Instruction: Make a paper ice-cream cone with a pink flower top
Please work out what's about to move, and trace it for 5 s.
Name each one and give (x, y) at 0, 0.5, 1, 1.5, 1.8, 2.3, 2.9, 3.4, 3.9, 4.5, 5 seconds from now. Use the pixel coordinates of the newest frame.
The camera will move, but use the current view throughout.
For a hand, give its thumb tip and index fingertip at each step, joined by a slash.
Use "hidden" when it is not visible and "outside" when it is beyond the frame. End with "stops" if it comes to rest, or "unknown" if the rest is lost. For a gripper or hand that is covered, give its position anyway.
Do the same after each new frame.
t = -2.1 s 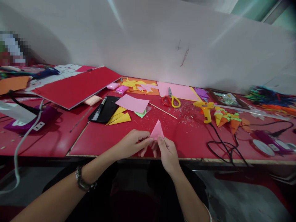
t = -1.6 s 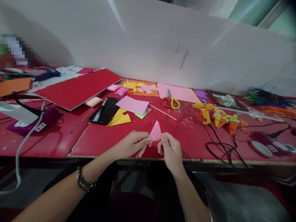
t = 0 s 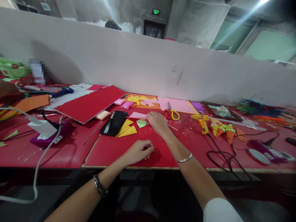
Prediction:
pink paper sheet: (139, 115) (156, 138) (156, 142) (159, 141) (163, 145) stops
slim gray pen-shaped craft knife: (109, 123) hidden hidden hidden hidden hidden hidden hidden (110, 116) (113, 112) (120, 120)
left hand: (155, 148)/(153, 153) (127, 121)/(122, 111) (126, 119)/(119, 109) (152, 141)/(155, 127) (153, 156)/(156, 138) (154, 156)/(157, 136) (155, 156)/(156, 136) (146, 134)/(146, 131) (112, 120)/(108, 120) (115, 114)/(111, 114) (136, 124)/(135, 121)
right hand: (149, 118)/(148, 118) (174, 137)/(171, 136) (172, 144)/(167, 144) (175, 149)/(166, 142) (178, 155)/(172, 155) (174, 153)/(168, 154) (175, 152)/(170, 153) stops

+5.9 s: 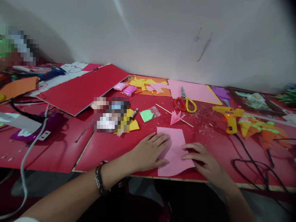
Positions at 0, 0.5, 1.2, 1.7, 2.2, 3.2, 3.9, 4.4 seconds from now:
pink paper sheet: (174, 152) (170, 150) (164, 146) (163, 146) (163, 145) (163, 145) (169, 146) (168, 144)
left hand: (170, 163)/(172, 141) (164, 166)/(165, 135) (165, 163)/(164, 130) (164, 164)/(164, 130) (163, 164)/(162, 132) (157, 170)/(165, 148) (156, 172)/(164, 146) unknown
right hand: (192, 159)/(181, 159) (183, 155)/(179, 158) (164, 141)/(167, 142) (164, 140)/(166, 142) (164, 139)/(165, 140) (166, 139)/(166, 142) (169, 180)/(160, 168) (186, 161)/(180, 150)

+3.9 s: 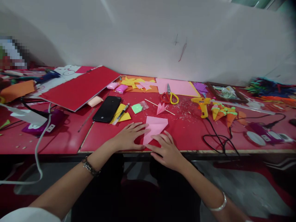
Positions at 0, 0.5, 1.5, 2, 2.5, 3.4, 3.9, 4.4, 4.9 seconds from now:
pink paper sheet: (154, 128) (154, 128) (152, 142) (150, 145) (150, 138) (153, 134) (151, 136) stops
right hand: (154, 151)/(148, 145) (167, 138)/(164, 132) (157, 157)/(153, 144) (160, 154)/(152, 145) (154, 145)/(155, 145) (155, 140)/(157, 143) (155, 140)/(157, 141) (155, 147)/(143, 144) (171, 150)/(158, 145)

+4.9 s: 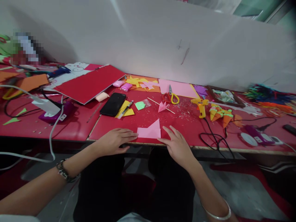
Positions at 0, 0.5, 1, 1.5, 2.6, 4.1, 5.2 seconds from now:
pink paper sheet: (151, 131) (149, 131) (150, 132) (162, 132) (161, 133) (150, 130) (149, 129)
pink paper strip offcut: hidden hidden hidden hidden hidden (153, 109) (141, 84)
left hand: (129, 146)/(138, 137) (130, 146)/(139, 139) (147, 127)/(151, 126) (155, 132)/(155, 125) (153, 130)/(155, 126) (151, 109)/(147, 113) (143, 92)/(143, 90)
right hand: (169, 143)/(158, 139) (156, 135)/(152, 126) (159, 130)/(155, 132) (164, 121)/(159, 123) (165, 128)/(165, 124) (160, 124)/(164, 115) (151, 133)/(155, 120)

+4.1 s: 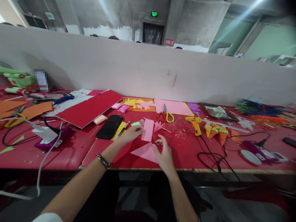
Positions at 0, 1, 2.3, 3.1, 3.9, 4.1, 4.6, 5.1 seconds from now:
pink paper sheet: (146, 152) (145, 152) (148, 149) (150, 165) (150, 155) stops
pink paper strip offcut: (148, 130) (137, 106) stops
left hand: (146, 131)/(143, 134) (140, 113)/(140, 111) (132, 169)/(145, 155) (140, 169)/(146, 159) (139, 162)/(142, 161) (140, 158)/(138, 162) (140, 155)/(133, 160) (140, 153)/(133, 158)
right hand: (155, 145)/(159, 135) (147, 156)/(151, 141) (156, 153)/(152, 154) (162, 169)/(154, 165) (161, 160)/(161, 164) (161, 159)/(163, 164) (161, 158)/(164, 165) (161, 155)/(164, 163)

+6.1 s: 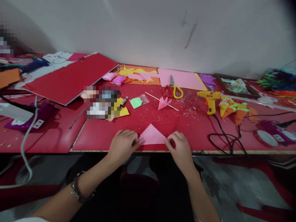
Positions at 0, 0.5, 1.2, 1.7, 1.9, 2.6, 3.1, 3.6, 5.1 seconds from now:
pink paper sheet: (152, 136) (151, 136) (153, 135) (151, 136) (152, 137) (152, 138) (151, 151) (143, 141) (147, 118)
left hand: (142, 140)/(134, 144) (139, 141)/(138, 135) (135, 144)/(146, 138) (134, 146)/(146, 138) (135, 145)/(146, 139) (139, 153)/(150, 138) (151, 147)/(145, 146) (137, 136)/(127, 140) (147, 113)/(147, 114)
right hand: (166, 139)/(169, 144) (168, 139)/(170, 144) (151, 153)/(142, 145) (156, 153)/(150, 146) (167, 152)/(161, 146) (163, 154)/(159, 142) (161, 144)/(157, 142) (180, 126)/(176, 126) (158, 114)/(154, 113)

